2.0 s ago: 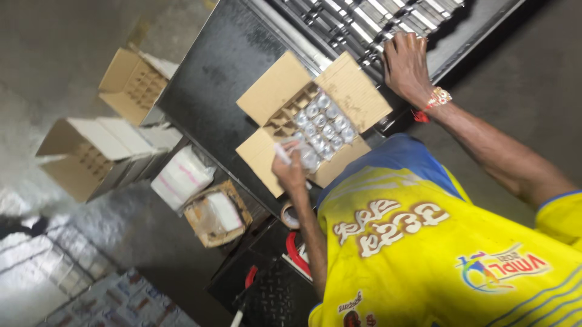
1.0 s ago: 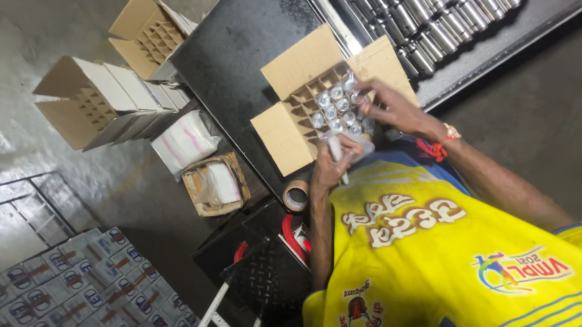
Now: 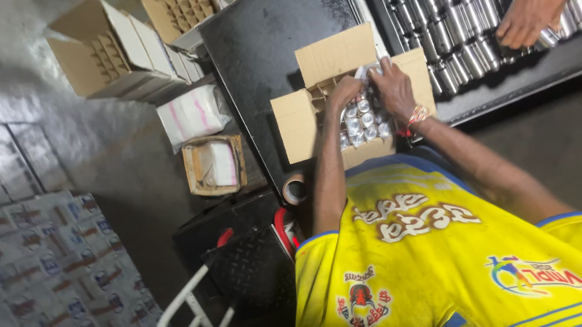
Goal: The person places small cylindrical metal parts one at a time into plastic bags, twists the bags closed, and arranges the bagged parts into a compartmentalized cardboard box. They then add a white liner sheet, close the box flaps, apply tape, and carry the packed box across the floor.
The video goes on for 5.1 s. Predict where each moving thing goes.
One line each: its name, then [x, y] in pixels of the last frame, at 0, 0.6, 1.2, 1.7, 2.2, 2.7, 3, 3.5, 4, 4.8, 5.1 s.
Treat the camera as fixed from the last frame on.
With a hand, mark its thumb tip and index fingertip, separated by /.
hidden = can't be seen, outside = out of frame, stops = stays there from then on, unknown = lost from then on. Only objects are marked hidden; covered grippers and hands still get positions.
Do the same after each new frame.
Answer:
bunch of clear plastic bags: [359, 74] [359, 76] [359, 77] [360, 75] [354, 151] [359, 147] [364, 149] [320, 136] [294, 126] [330, 138] [342, 134]
shiny metal cylinder: [376, 73] [396, 73] [376, 64] [372, 71] stops
shiny metal cylinder: hidden hidden hidden hidden hidden hidden hidden hidden hidden [361, 131] [371, 121]
clear plastic bag: [371, 74] [390, 73] [375, 68] [370, 73] stops
clear plastic bag: hidden hidden hidden hidden hidden hidden hidden [365, 114] [324, 129] [351, 138] [366, 132]
left hand: [366, 80]/[368, 90] [370, 72]/[369, 88] [370, 74]/[374, 84] [373, 68]/[372, 86] [364, 131]/[362, 131] [361, 129]/[376, 126] [376, 140]/[379, 129] [334, 124]/[338, 122] [313, 127]/[310, 124] [344, 128]/[342, 124] [363, 131]/[360, 129]
right hand: [370, 74]/[364, 60] [398, 64]/[403, 63] [350, 77]/[363, 29] [355, 80]/[361, 35] [373, 119]/[371, 115] [370, 118]/[372, 119] [380, 122]/[367, 122] [380, 123]/[380, 116] [424, 86]/[424, 71] [360, 140]/[357, 136] [367, 113]/[364, 105]

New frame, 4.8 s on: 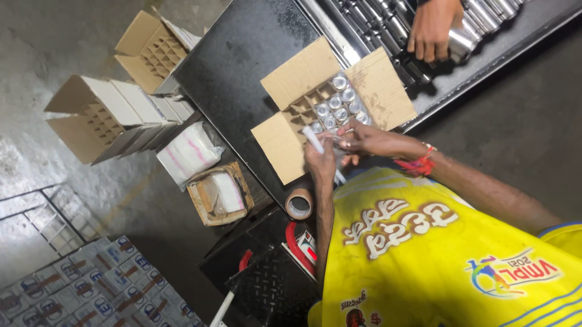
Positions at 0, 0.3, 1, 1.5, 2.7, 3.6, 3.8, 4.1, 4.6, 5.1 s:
bunch of clear plastic bags: [319, 148] [327, 144] [317, 88] [326, 141] [303, 152] [316, 141] [317, 146] [321, 154] [316, 148] [332, 145]
shiny metal cylinder: [344, 138] [351, 126] [330, 87] stops
shiny metal cylinder: hidden hidden hidden hidden hidden [359, 132] [342, 144] [341, 133] [338, 143] [349, 138]
clear plastic bag: [336, 145] [348, 138] [329, 89] stops
clear plastic bag: hidden hidden hidden hidden [322, 139] [336, 137] [336, 145] [337, 143] [332, 144] [345, 142]
left hand: [330, 135]/[328, 132] [346, 137]/[344, 134] [327, 88]/[329, 97] [339, 136]/[335, 132] [319, 134]/[311, 132] [325, 133]/[321, 133] [324, 136]/[319, 137] [321, 135]/[320, 135] [327, 140]/[326, 139] [343, 140]/[342, 137]
right hand: [347, 145]/[344, 141] [346, 119]/[343, 110] [327, 93]/[320, 77] [345, 118]/[344, 112] [343, 153]/[344, 140] [367, 126]/[360, 117] [353, 149]/[345, 140] [357, 132]/[345, 126] [334, 154]/[341, 140] [350, 145]/[351, 130]

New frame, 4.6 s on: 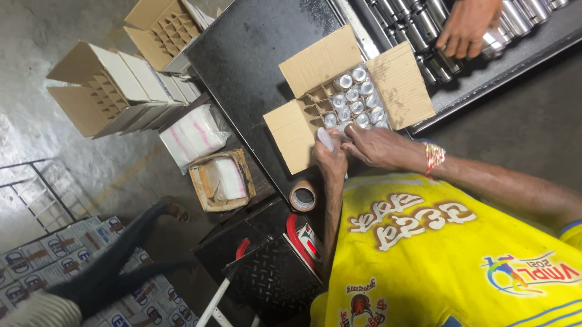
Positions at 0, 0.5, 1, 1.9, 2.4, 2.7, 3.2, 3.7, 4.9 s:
bunch of clear plastic bags: [326, 140] [342, 138] [312, 97] [335, 127] [344, 143] [314, 127] [317, 128] [310, 120] [334, 180]
shiny metal cylinder: [350, 136] [361, 132] [360, 85] [330, 87] stops
shiny metal cylinder: hidden hidden hidden hidden hidden hidden hidden [444, 47] [367, 181]
clear plastic bag: [344, 136] [357, 136] [358, 86] [330, 88] [330, 88] [330, 88] hidden hidden hidden
clear plastic bag: hidden hidden hidden hidden hidden [344, 124] [332, 119] [334, 125] [366, 183]
left hand: [338, 132]/[336, 132] [354, 134]/[353, 131] [322, 90]/[325, 86] [353, 119]/[348, 119] [342, 128]/[341, 119] [324, 133]/[319, 121] [331, 126]/[322, 113] [323, 118]/[319, 118] [348, 181]/[352, 179]
right hand: [346, 146]/[353, 134] [362, 140]/[363, 125] [355, 72]/[347, 71] [352, 116]/[350, 108] [347, 124]/[334, 121] [357, 108]/[361, 103] [352, 125]/[359, 119] [433, 62]/[448, 42] [358, 171]/[353, 178]

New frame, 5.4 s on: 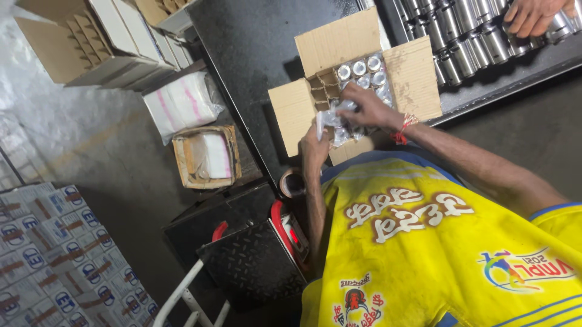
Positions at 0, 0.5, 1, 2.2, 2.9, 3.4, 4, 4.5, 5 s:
bunch of clear plastic bags: [320, 125] [309, 127] [312, 118] [363, 129] [361, 122] [337, 159] [340, 135] [319, 117] [340, 133]
shiny metal cylinder: [344, 111] [336, 115] [332, 121] hidden hidden hidden hidden hidden hidden
shiny metal cylinder: hidden hidden hidden hidden hidden hidden hidden [499, 29] [372, 126]
clear plastic bag: hidden hidden hidden hidden hidden [383, 98] [354, 113] [342, 119] [355, 127]
left hand: [325, 131]/[323, 117] [320, 126]/[318, 123] [322, 121]/[327, 121] [374, 119]/[372, 109] [361, 112]/[368, 108] [339, 114]/[344, 111] [347, 108]/[338, 99] [332, 112]/[332, 108] [349, 114]/[340, 110]
right hand: [337, 118]/[342, 107] [332, 131]/[319, 115] [319, 142]/[309, 100] [384, 104]/[369, 110] [375, 112]/[378, 100] [386, 120]/[390, 114] [424, 85]/[416, 84] [469, 51]/[492, 25] [381, 123]/[374, 111]

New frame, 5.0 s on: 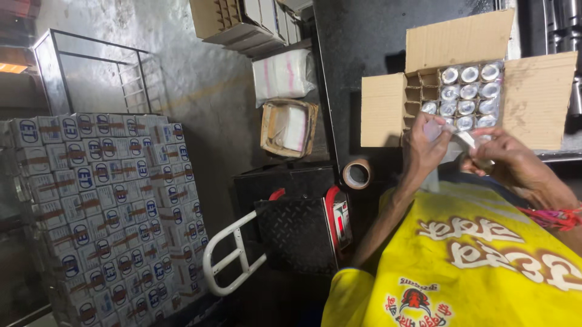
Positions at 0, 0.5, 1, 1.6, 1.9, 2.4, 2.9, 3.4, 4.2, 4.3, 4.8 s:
bunch of clear plastic bags: [431, 145] [412, 147] [434, 158] [385, 149] [378, 169] [387, 160] [417, 147] hidden hidden hidden hidden
shiny metal cylinder: [473, 148] [447, 145] [476, 130] [426, 124] [417, 137] [414, 143] hidden hidden hidden hidden hidden
shiny metal cylinder: hidden hidden hidden hidden hidden hidden hidden hidden outside outside [467, 150]
clear plastic bag: [452, 144] [439, 148] [468, 132] [425, 126] [419, 140] [419, 143] hidden hidden hidden hidden hidden
clear plastic bag: hidden hidden hidden hidden hidden hidden [419, 147] [404, 133] [397, 137] [402, 139] [421, 149]
left hand: [450, 127]/[440, 121] [425, 147]/[418, 140] [448, 164]/[446, 158] [392, 136]/[389, 132] [369, 145]/[364, 138] [382, 146]/[383, 144] [394, 121]/[400, 121] [420, 125]/[412, 116] [394, 129]/[401, 119] [401, 132]/[409, 120] [424, 134]/[423, 126]
right hand: [486, 148]/[482, 133] [447, 145]/[450, 145] [463, 131]/[461, 125] [430, 128]/[431, 126] [419, 145]/[406, 139] [432, 145]/[419, 126] [429, 137]/[439, 132] [439, 154]/[446, 145] outside outside [498, 137]/[490, 124]

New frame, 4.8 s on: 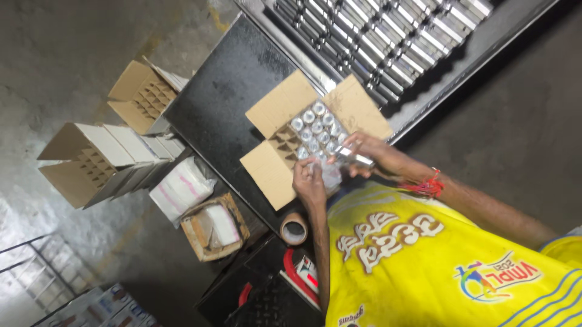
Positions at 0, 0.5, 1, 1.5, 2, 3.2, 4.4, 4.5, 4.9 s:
shiny metal cylinder: [355, 157] [340, 183] [316, 154] [307, 171] [313, 159] [305, 163] stops
clear plastic bag: [328, 174] [336, 188] [315, 157] [307, 173] [314, 162] [305, 163] stops
left hand: [317, 167]/[313, 162] [332, 186]/[331, 182] [315, 178]/[304, 169] [287, 212]/[288, 204] [261, 216]/[258, 209] [238, 218]/[223, 224] [241, 210]/[219, 218] [240, 209]/[219, 218] [241, 211]/[224, 216]
right hand: [359, 143]/[349, 137] [338, 184]/[335, 174] [314, 149]/[314, 152] [326, 173]/[307, 162] [336, 146]/[328, 142] [397, 174]/[400, 172] [386, 176]/[391, 176] [386, 177]/[391, 177] [388, 170]/[393, 167]

